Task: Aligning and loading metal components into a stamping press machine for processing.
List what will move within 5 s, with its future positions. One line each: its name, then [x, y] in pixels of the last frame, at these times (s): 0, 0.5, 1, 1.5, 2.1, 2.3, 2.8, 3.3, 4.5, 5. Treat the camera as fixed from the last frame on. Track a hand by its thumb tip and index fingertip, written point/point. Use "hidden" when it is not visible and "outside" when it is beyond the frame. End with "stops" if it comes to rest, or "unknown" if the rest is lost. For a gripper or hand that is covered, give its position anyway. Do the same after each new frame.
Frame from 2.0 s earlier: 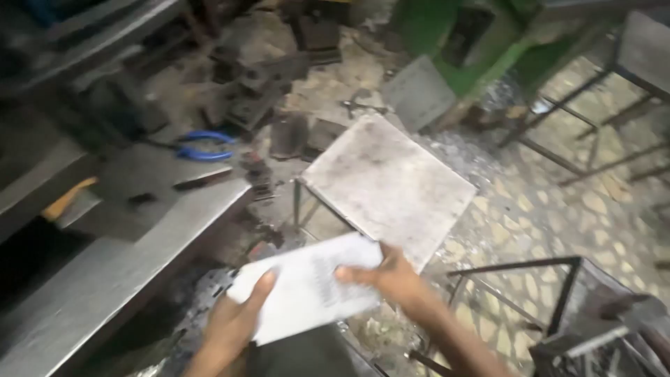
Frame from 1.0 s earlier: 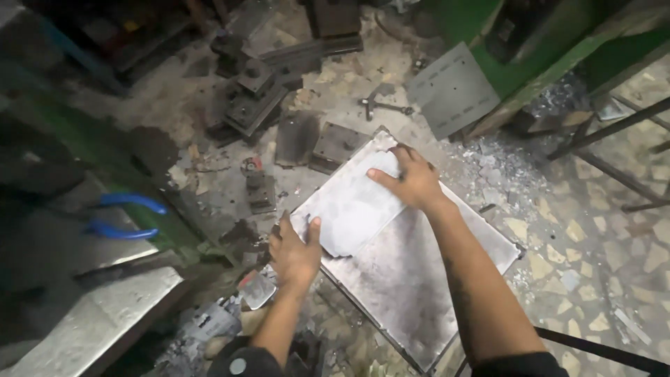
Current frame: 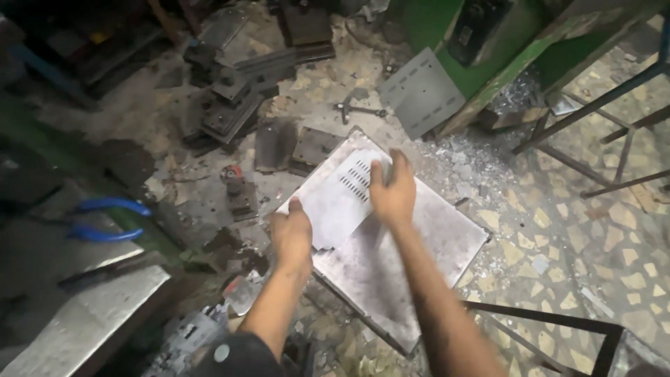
stack of notched vented metal plates: [340, 199] [328, 204] outside stops
left hand: [293, 199]/[284, 215] [286, 187]/[295, 211] outside outside outside outside outside outside outside outside
right hand: [373, 163]/[389, 153] [359, 157]/[373, 154] [341, 304]/[333, 293] outside outside outside outside outside outside outside

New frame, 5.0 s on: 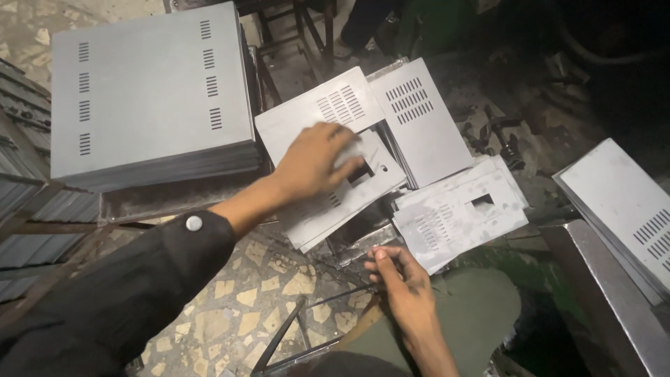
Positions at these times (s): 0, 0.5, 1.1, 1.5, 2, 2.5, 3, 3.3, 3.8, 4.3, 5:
thin stack of grey vented plates: [316, 113] [316, 113] [312, 110] [347, 111] [364, 93] [632, 154] [636, 176] [666, 201] [663, 208] stops
stained grey vented plates: hidden hidden hidden hidden hidden [324, 112] [324, 112] [324, 112] [324, 112] [324, 112] [302, 118]
left hand: [360, 161]/[358, 141] [389, 133]/[362, 54] [378, 122]/[350, 52] [375, 128]/[354, 30] [377, 123]/[374, 4] [534, 96]/[457, 41] [571, 116]/[539, 95] [589, 140]/[554, 131] [548, 117]/[524, 108] [389, 95]/[376, 49] [401, 91]/[383, 81]
right hand: [380, 255]/[369, 254] [380, 269]/[372, 264] [387, 277]/[379, 273] [328, 183]/[360, 156] [363, 125]/[362, 122] [557, 173]/[545, 163] [647, 281]/[599, 257] [573, 324]/[543, 304] [519, 281]/[489, 263] [474, 267]/[448, 257] [451, 184]/[466, 166]

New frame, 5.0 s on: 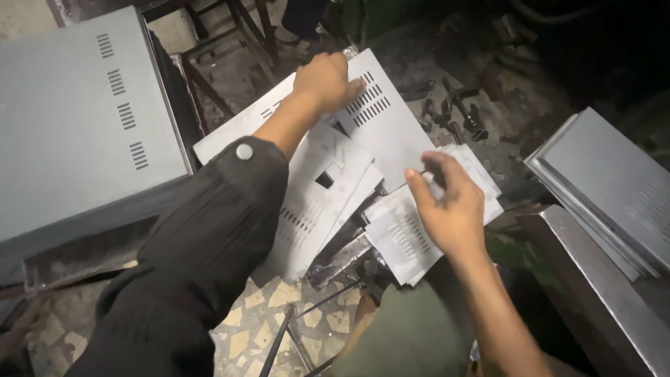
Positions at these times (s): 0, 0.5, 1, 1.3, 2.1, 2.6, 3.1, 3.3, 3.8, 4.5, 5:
stack of plates with square cutouts: [314, 201] [314, 201] [313, 216] [294, 219] [293, 221] [298, 214] [294, 202] stops
thin bunch of plates with square cutouts: [312, 197] [312, 197] [311, 213] [297, 220] [301, 221] [315, 218] [330, 233] [357, 251] [447, 218] [440, 220] [426, 224]
thick stack of grey vented plates: [382, 117] [382, 117] [370, 122] [367, 126] [381, 123] [381, 123] [381, 123] [381, 123] [381, 123] [381, 123] [368, 128]
stained grey vented plates: [256, 124] [263, 141] stops
left hand: [359, 85]/[340, 75] [349, 91]/[331, 96] [348, 131]/[344, 112] [347, 255]/[357, 192] [323, 270]/[314, 183] [316, 269]/[313, 187] [334, 310]/[317, 205] [359, 270]/[324, 192] [425, 242]/[417, 202] [403, 204]/[397, 170] [304, 119]/[271, 96]
right hand: [412, 179]/[425, 157] [366, 157]/[412, 111] [363, 146]/[403, 118] [363, 144]/[398, 116] [363, 147]/[406, 111] [348, 241]/[341, 240] [344, 244]/[346, 230] [380, 260]/[398, 244] [453, 211]/[464, 212] [447, 209]/[454, 224] [337, 150]/[386, 89]

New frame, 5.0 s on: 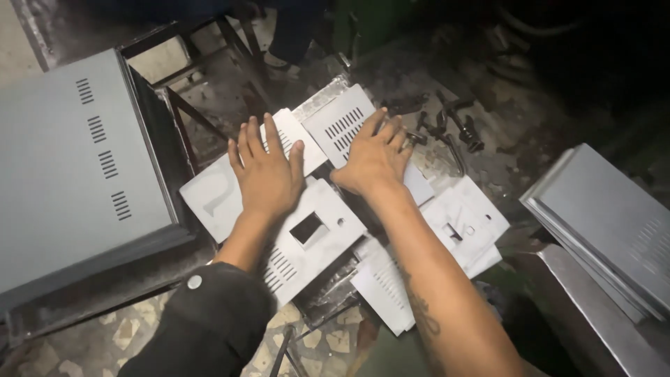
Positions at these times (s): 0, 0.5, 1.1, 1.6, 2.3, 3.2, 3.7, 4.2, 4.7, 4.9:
thick stack of grey vented plates: [366, 152] [367, 147] [370, 142] [398, 116] [621, 220] [660, 240] [652, 224] stops
left hand: [301, 144]/[268, 119] [310, 156]/[283, 129] [305, 153]/[286, 128] [299, 150]/[281, 124] [517, 205]/[492, 176] [609, 184]/[572, 170] [494, 137]/[463, 115] [374, 214]/[380, 179] [354, 221]/[355, 184] [341, 225]/[347, 184]
right hand: [335, 173]/[385, 112] [338, 167]/[387, 105] [339, 156]/[396, 100] [358, 115]/[412, 95] [650, 283]/[606, 248] [640, 370]/[614, 343] [528, 349]/[507, 324] [456, 306]/[434, 292] [465, 324]/[447, 311] [462, 327]/[446, 314]

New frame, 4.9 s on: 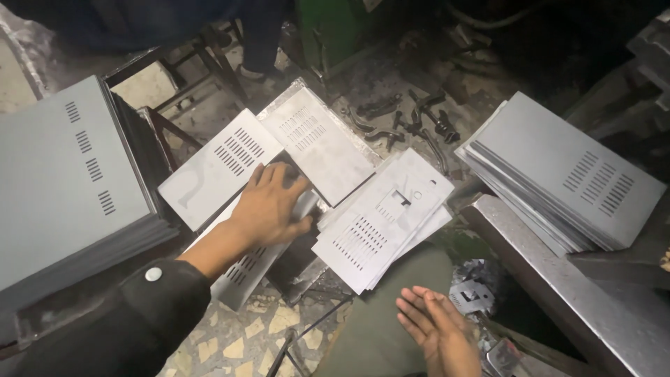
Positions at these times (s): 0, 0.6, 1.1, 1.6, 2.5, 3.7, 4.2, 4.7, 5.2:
stack of plates with square cutouts: [256, 246] [250, 236] [263, 225] stops
stack of pale vented plates: [318, 142] [318, 142] [318, 142] [318, 142] [321, 147] [549, 175] [578, 163] [640, 193] [667, 241]
single vented metal plate: hidden hidden hidden hidden hidden hidden hidden [593, 175] [556, 163]
left hand: [306, 221]/[307, 182] [292, 219]/[305, 180] [310, 170]/[299, 138] [280, 135]/[234, 116] [268, 135]/[239, 119] [467, 148]/[454, 143] [515, 108]/[496, 114] [532, 152]/[512, 130] [486, 122]/[482, 132]
right hand: [432, 300]/[417, 292] [437, 309]/[423, 300] [437, 303]/[423, 293] [360, 183]/[371, 164] [296, 168]/[331, 108] [600, 204]/[558, 192] [581, 234]/[560, 228] [577, 370]/[544, 346] outside

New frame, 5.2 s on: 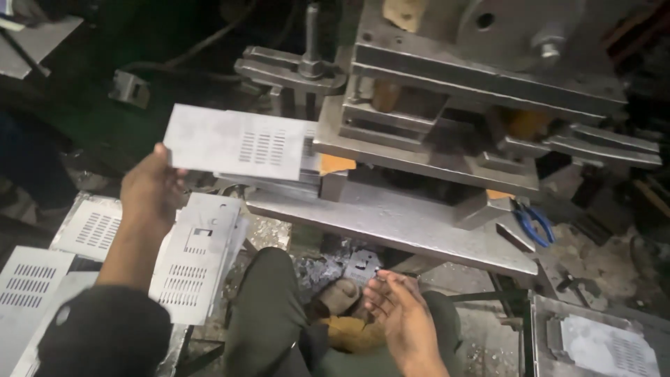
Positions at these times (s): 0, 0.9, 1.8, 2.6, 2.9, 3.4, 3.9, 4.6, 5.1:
single vented metal plate: [236, 141] [496, 131] [484, 133] [483, 135] [473, 150] [417, 231] [439, 235] stops
single vented metal plate: hidden [305, 147] [271, 140] [268, 142] [259, 147] [305, 173] [462, 150] [471, 146] [477, 134]
left hand: [156, 149]/[175, 153] [374, 192]/[378, 186] [231, 140]/[216, 145] [229, 142]/[212, 147] [200, 152]/[196, 150] [229, 200]/[230, 201] [390, 149]/[400, 153] [331, 224]/[337, 216] [293, 232]/[292, 221]
right hand: [394, 280]/[382, 274] [464, 145]/[457, 134] [456, 144]/[451, 137] [462, 143]/[454, 136] [467, 154]/[464, 154] [414, 254]/[407, 261] [458, 163]/[448, 165] [464, 162]/[466, 162] [473, 147]/[468, 132]

